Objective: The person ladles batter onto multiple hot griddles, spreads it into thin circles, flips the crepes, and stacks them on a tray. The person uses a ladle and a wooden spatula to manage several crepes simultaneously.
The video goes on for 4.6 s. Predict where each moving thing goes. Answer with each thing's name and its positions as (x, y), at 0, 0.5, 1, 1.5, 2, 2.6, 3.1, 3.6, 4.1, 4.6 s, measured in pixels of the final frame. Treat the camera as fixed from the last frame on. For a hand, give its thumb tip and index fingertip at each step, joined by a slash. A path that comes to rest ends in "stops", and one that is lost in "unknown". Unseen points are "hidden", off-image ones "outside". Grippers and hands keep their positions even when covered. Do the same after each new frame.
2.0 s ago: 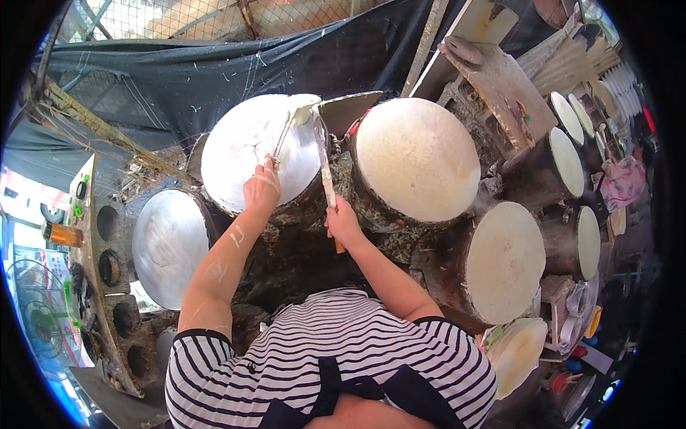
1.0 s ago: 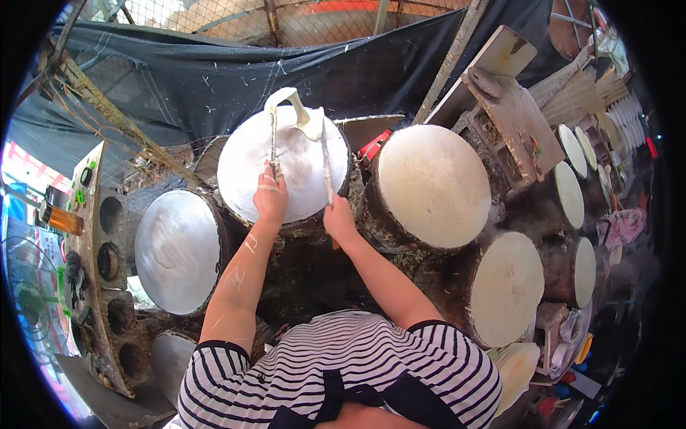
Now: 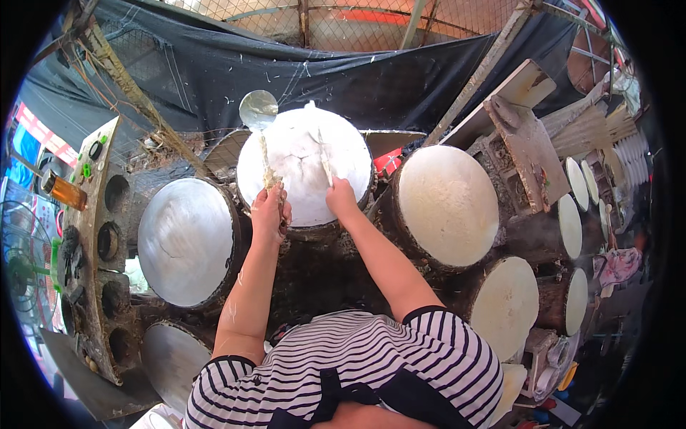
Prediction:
batter-coated metal ladle: (265, 153) (246, 167) (242, 176) (240, 182) (224, 199) (216, 203) (218, 211) (216, 230) (203, 252) (217, 250)
long flat spatula with wooden handle: (327, 166) (328, 171) (327, 147) (311, 176) (310, 163) (308, 165) (298, 150) (336, 173) (288, 244) (295, 246)
left hand: (278, 185)/(280, 190) (261, 197)/(265, 202) (259, 207)/(264, 213) (258, 212)/(263, 212) (243, 233)/(250, 236) (237, 239)/(245, 244) (238, 249)/(248, 255) (232, 266)/(244, 271) (217, 287)/(226, 294) (228, 286)/(236, 290)
right hand: (335, 190)/(332, 180) (332, 188)/(332, 178) (335, 172)/(333, 167) (335, 191)/(327, 184) (340, 168)/(336, 169) (348, 157)/(337, 157) (338, 144)/(325, 144) (375, 176)/(371, 170) (283, 256)/(278, 261) (294, 261)/(287, 271)

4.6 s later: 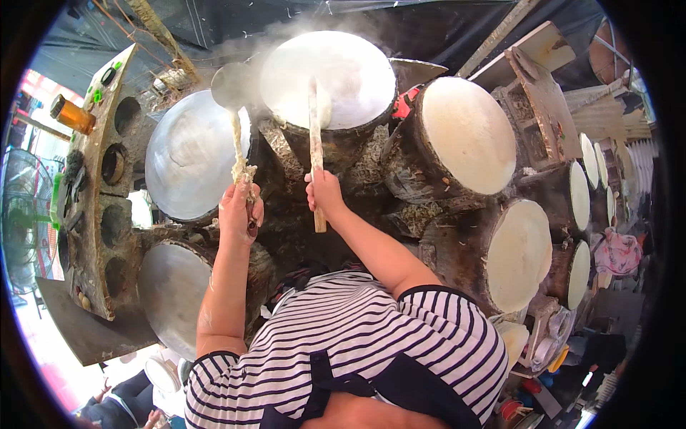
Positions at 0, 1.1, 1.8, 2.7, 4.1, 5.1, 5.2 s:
batter-coated metal ladle: (237, 137) (307, 112) (323, 98) (291, 95) (299, 87) stops
long flat spatula with wooden handle: (316, 150) (343, 145) (376, 120) (390, 61) (374, 97) (354, 140) (334, 141)
left hand: (244, 177)/(252, 184) (306, 149)/(314, 161) (319, 138)/(327, 148) (284, 131)/(290, 144) (297, 117)/(303, 125) (299, 113)/(286, 105) (298, 117)/(289, 113)
right hand: (314, 166)/(306, 178) (352, 160)/(347, 175) (382, 139)/(382, 150) (394, 96)/(393, 79) (373, 132)/(375, 109) (349, 151)/(357, 132) (329, 152)/(335, 135)

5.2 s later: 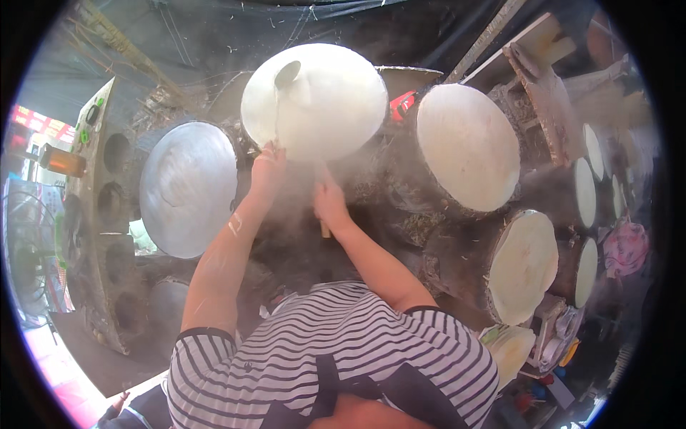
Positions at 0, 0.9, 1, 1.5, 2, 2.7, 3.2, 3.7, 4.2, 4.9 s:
batter-coated metal ladle: (278, 115) (231, 127) (229, 132) (221, 161) (219, 163) (229, 170) (231, 203) (257, 230) (354, 178) (366, 155)
long flat spatula with wooden handle: (322, 172) (350, 134) (350, 144) (341, 131) (369, 108) (383, 111) (403, 135) (407, 206) (392, 194) (391, 191)
left hand: (282, 150)/(273, 144) (212, 161)/(239, 150) (210, 171)/(240, 154) (210, 194)/(221, 200) (214, 197)/(230, 190) (221, 205)/(235, 209) (226, 248)/(241, 249) (251, 274)/(261, 268) (351, 205)/(356, 212) (374, 181)/(375, 189)
right hand: (318, 184)/(322, 164) (352, 167)/(354, 145) (350, 173)/(352, 150) (348, 153)/(348, 137) (387, 139)/(383, 121) (385, 138)/(385, 123) (406, 169)/(410, 152) (417, 248)/(421, 231) (408, 248)/(413, 229) (405, 237)/(408, 220)

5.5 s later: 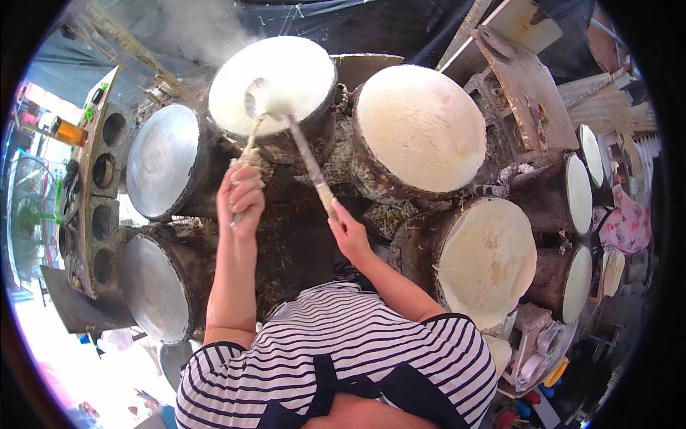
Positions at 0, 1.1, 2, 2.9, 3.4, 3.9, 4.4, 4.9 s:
batter-coated metal ladle: (252, 137) (193, 414) (216, 385) (232, 402) (236, 408) (229, 401) (239, 400) (241, 402)
long flat spatula with wooden handle: (315, 174) (197, 400) (223, 381) (239, 393) (244, 399) (239, 392) (256, 395) (226, 370)
thin round cooked crepe: (487, 262) (487, 262) (492, 262) (467, 355) (468, 361) (469, 376) hidden hidden
left hand: (234, 164)/(235, 175) (198, 420)/(198, 411) (219, 385)/(219, 387) (239, 399)/(237, 395) (240, 403)/(239, 401) (234, 394)/(235, 395) (250, 399)/(250, 396) (248, 398)/(253, 395)
right hand: (332, 219)/(337, 200) (224, 401)/(216, 389) (468, 283)/(469, 283) (466, 394)/(466, 391) (460, 400)/(458, 400) (448, 372)/(457, 368) (304, 370)/(302, 363) (238, 366)/(240, 362)

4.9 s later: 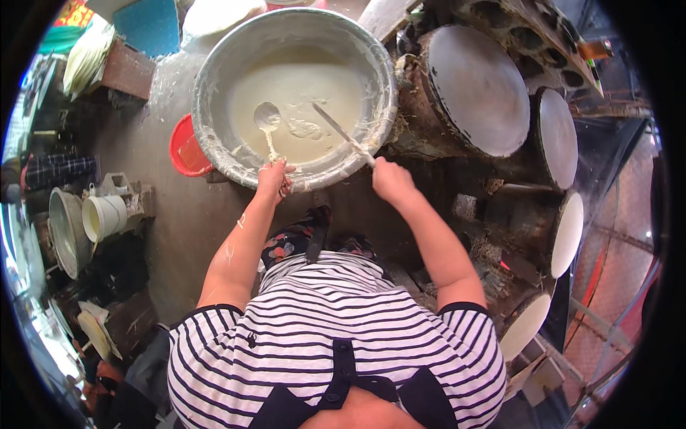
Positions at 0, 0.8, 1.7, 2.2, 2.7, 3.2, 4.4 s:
batter-coated metal ladle: (270, 143) (304, 139) (301, 144) (323, 99) (358, 97) (335, 97) (324, 106)
long flat spatula with wooden handle: (356, 145) (346, 149) (413, 78) (435, 140) (493, 166) (515, 150) (536, 128)
left hand: (285, 159)/(287, 166) (306, 146)/(308, 150) (291, 155)/(293, 168) (285, 149)/(294, 172) (318, 125)/(321, 143) (299, 121)/(305, 137) (299, 123)/(307, 142)
right hand: (375, 174)/(376, 173) (370, 164)/(374, 165) (460, 125)/(456, 110) (446, 187)/(440, 183) (494, 200)/(496, 196) (511, 188)/(514, 183) (531, 153)/(528, 154)

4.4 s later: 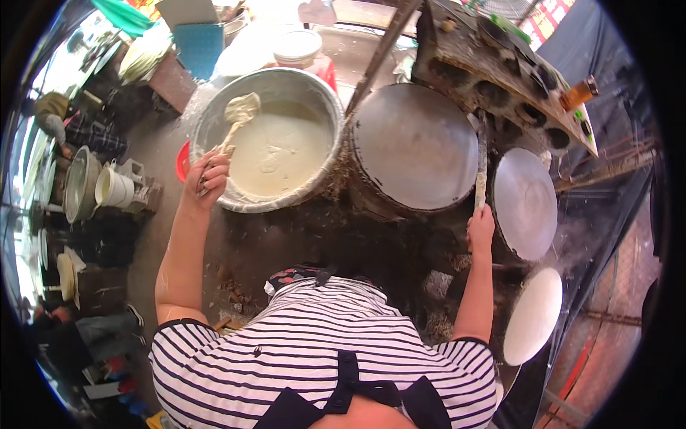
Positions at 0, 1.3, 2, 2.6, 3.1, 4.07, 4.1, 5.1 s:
batter-coated metal ladle: (227, 139) (233, 135) (528, 116) (571, 219) (538, 219) (544, 186) stops
long flat spatula with wooden handle: (481, 180) (332, 109) (529, 226) (527, 276) (522, 267) (529, 251) (529, 250) (537, 235)
left hand: (211, 148)/(208, 159) (214, 149)/(210, 160) (497, 100)/(499, 123) (563, 215)/(558, 220) (519, 227)/(523, 215) (523, 197)/(529, 182) (524, 197)/(530, 181) (528, 205)/(523, 210)
right hand: (473, 208)/(471, 210) (334, 169)/(336, 155) (506, 243)/(503, 241) (505, 290)/(503, 287) (500, 281)/(499, 278) (509, 265)/(516, 259) (510, 262)/(517, 257) (521, 245)/(528, 240)

